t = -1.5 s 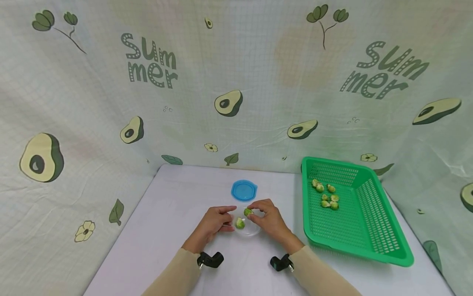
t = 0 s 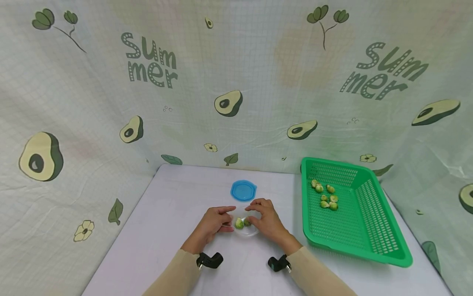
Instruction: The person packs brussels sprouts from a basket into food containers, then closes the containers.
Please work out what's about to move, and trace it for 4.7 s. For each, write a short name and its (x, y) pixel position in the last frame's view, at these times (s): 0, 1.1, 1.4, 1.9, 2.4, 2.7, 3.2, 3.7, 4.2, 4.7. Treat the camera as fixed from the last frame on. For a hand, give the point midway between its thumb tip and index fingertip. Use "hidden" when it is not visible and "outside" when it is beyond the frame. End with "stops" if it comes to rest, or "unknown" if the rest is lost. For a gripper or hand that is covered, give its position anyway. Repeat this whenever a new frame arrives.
right hand: (248, 218) (249, 207) (252, 204) (271, 194) (301, 180) (318, 174) (327, 181) (333, 195) (335, 203) (339, 206)

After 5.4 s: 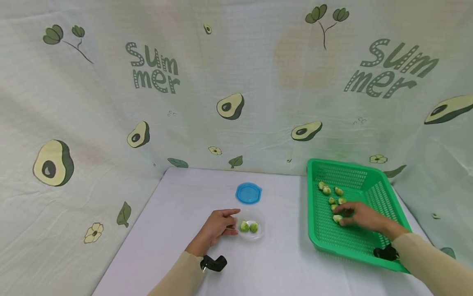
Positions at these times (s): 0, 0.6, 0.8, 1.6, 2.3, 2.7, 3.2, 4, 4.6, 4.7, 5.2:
pale green brussels sprout: (337, 219) (336, 213) (336, 209) (337, 195) (337, 189) (332, 188) (324, 189) (310, 191) (294, 194) (290, 195) (274, 200)
right hand: (340, 221) (340, 216) (340, 212) (342, 196) (343, 190) (340, 190) (331, 190) (315, 194) (300, 197) (297, 197) (279, 205)

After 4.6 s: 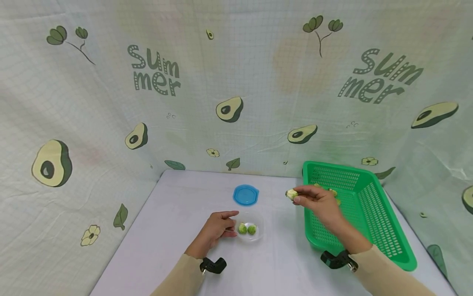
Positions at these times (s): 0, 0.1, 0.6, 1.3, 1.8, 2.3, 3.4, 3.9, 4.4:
pale green brussels sprout: (292, 194) (288, 195) (272, 200) (255, 212) (251, 215) (250, 217) (248, 223) stops
right hand: (297, 197) (294, 197) (277, 205) (257, 216) (254, 218) (253, 220) (253, 218) (254, 213) (262, 210)

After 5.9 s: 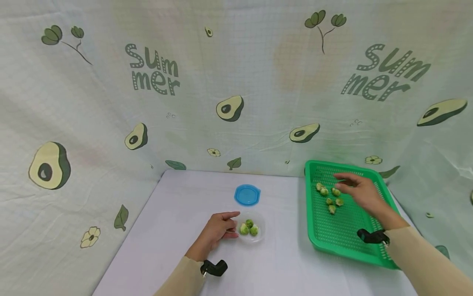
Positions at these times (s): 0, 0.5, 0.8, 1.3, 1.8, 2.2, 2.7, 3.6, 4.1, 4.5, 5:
light green brussels sprout: (339, 202) (339, 202) (339, 202) (339, 202) (341, 205) (342, 203) (342, 193) (334, 188) (327, 187) (319, 188) (307, 188)
right hand: (339, 182) (342, 189) (343, 193) (343, 202) (345, 206) (347, 203) (346, 192) (338, 189) (333, 188) (325, 189) (313, 189)

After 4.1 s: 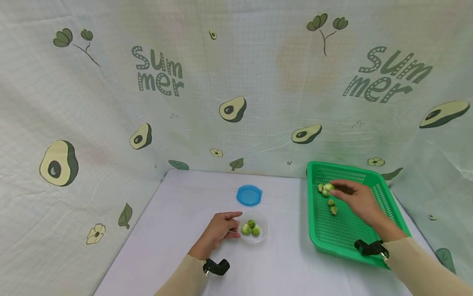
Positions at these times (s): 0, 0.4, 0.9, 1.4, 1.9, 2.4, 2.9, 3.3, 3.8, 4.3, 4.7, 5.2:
light green brussels sprout: (328, 187) (320, 188) (308, 188) (297, 191) (286, 194) (271, 206) (258, 219) (252, 224) (249, 228) stops
right hand: (335, 189) (327, 189) (315, 190) (302, 194) (291, 198) (275, 210) (262, 223) (255, 229) (252, 233) stops

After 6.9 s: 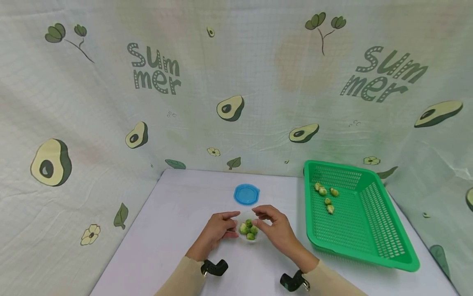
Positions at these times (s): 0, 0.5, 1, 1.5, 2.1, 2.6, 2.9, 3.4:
right hand: (254, 219) (270, 208) (312, 181) (325, 185) (332, 200) (330, 209) (331, 207) (331, 213)

